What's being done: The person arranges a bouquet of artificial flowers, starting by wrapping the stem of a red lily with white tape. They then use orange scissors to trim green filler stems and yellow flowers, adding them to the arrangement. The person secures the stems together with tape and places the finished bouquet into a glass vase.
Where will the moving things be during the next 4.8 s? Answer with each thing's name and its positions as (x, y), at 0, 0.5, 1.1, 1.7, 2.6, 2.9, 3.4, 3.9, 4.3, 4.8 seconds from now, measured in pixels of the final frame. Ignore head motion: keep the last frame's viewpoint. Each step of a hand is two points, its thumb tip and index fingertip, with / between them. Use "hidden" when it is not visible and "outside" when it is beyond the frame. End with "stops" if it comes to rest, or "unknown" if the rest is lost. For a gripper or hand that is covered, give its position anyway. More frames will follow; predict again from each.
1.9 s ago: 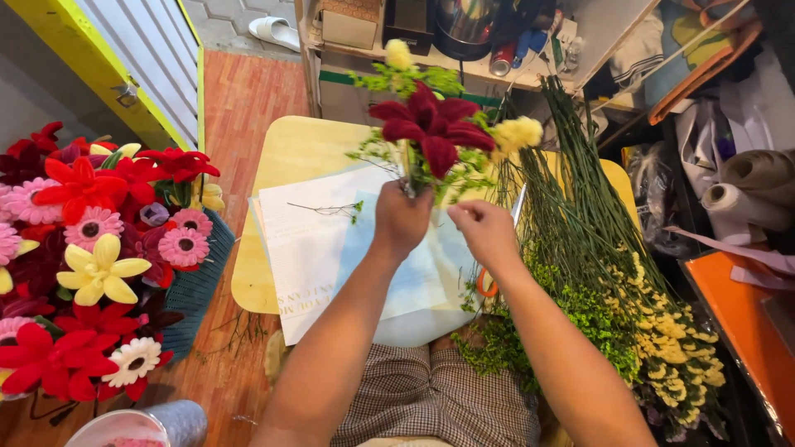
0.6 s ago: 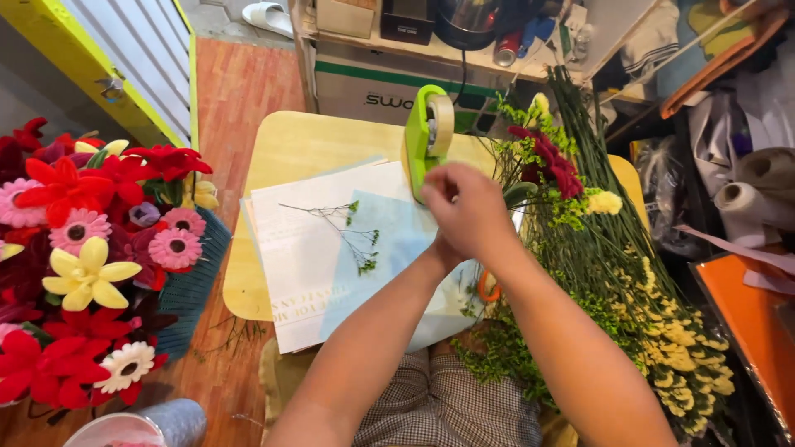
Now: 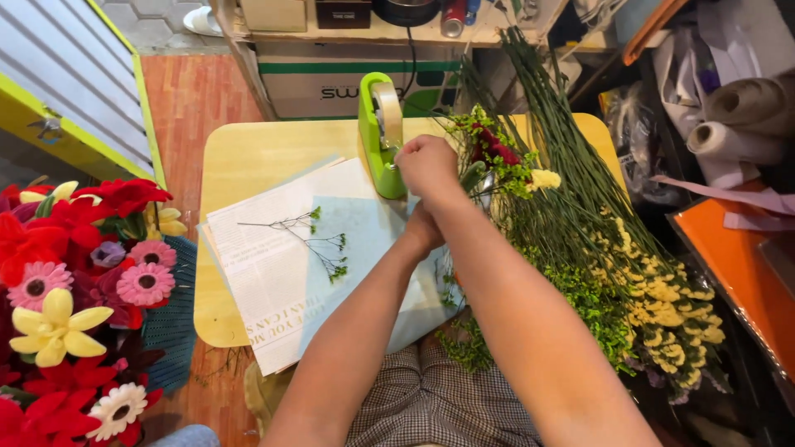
dark red lily bouquet with green and yellow filler: (494, 155) (506, 149) (494, 144) (494, 150) (552, 233) (537, 202) (496, 145) (424, 113) (386, 87) (493, 311)
left hand: (432, 180)/(434, 174) (461, 213)/(455, 218) (466, 207)/(456, 210) (477, 207)/(464, 206) (481, 280)/(448, 293) (471, 265)/(403, 215) (429, 235)/(407, 236) (400, 207)/(384, 214) (366, 197)/(350, 193) (418, 260)/(411, 261)
right hand: (401, 157)/(402, 156) (467, 215)/(454, 210) (461, 208)/(460, 210) (462, 194)/(471, 191) (403, 179)/(405, 171) (409, 173)/(403, 174) (422, 191)/(418, 193) (430, 205)/(435, 207) (440, 303)/(427, 300) (443, 207)/(452, 205)

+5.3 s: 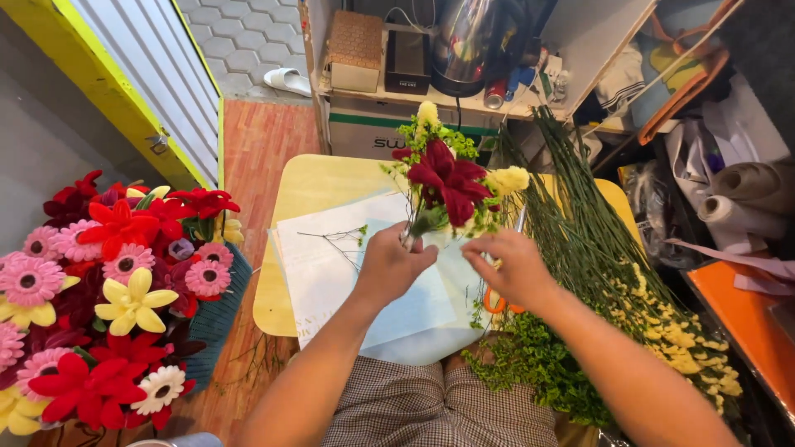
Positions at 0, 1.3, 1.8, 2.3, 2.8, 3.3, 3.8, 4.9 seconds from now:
dark red lily bouquet with green and yellow filler: (445, 180) (490, 180) (481, 172) (458, 189) (459, 211) (461, 220) (455, 226) (465, 214)
left hand: (435, 253)/(419, 258) (443, 254)/(431, 214) (443, 237)/(433, 220) (443, 247)/(442, 225) (445, 246)/(437, 221) (433, 210)/(399, 190) (402, 221)/(399, 186) (451, 260)/(463, 251)
right hand: (468, 254)/(468, 252) (437, 247)/(436, 231) (454, 253)/(447, 241) (435, 245)/(435, 231) (442, 249)/(449, 255) (492, 244)/(472, 241) (482, 245)/(469, 253) (467, 250)/(470, 267)

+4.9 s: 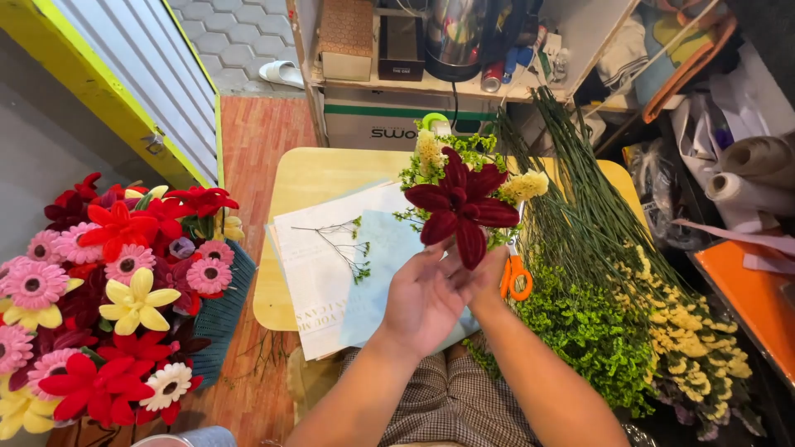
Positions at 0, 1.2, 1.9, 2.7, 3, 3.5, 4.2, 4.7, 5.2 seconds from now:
dark red lily bouquet with green and yellow filler: (462, 201) (454, 223) (461, 199) (455, 144) (459, 166) (487, 78) outside outside outside
left hand: (445, 249)/(458, 239) (424, 195)/(403, 159) (370, 197)/(373, 171) (444, 219)/(436, 196) (447, 221)/(441, 203) (453, 154)/(449, 127) outside outside outside
right hand: (465, 238)/(468, 255) (462, 245)/(478, 257) (452, 245)/(468, 254) (432, 227)/(444, 207) (446, 223)/(453, 227) (453, 143)/(476, 160) outside outside outside

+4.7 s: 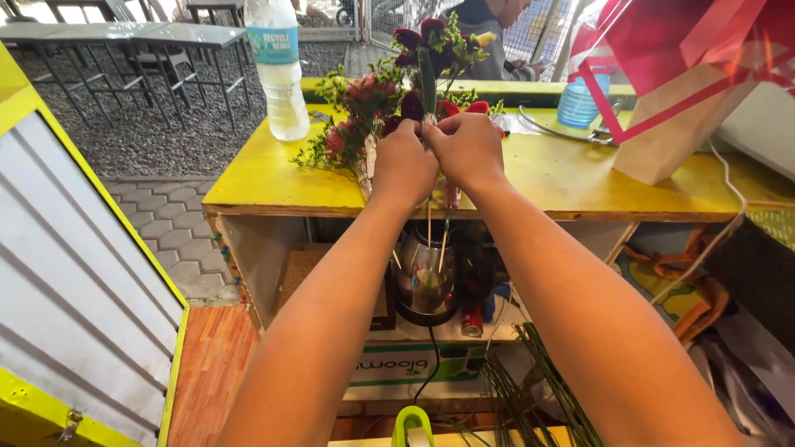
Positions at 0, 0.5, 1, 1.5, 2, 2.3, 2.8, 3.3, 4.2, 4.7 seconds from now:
dark red lily bouquet with green and yellow filler: (432, 75) (450, 89) hidden hidden hidden hidden hidden hidden hidden hidden
left hand: (429, 138)/(422, 132) (425, 167)/(414, 140) (419, 403)/(427, 364) outside outside outside outside outside outside outside
right hand: (423, 126)/(432, 126) (428, 152)/(436, 146) (416, 379)/(417, 354) outside outside outside outside outside outside outside

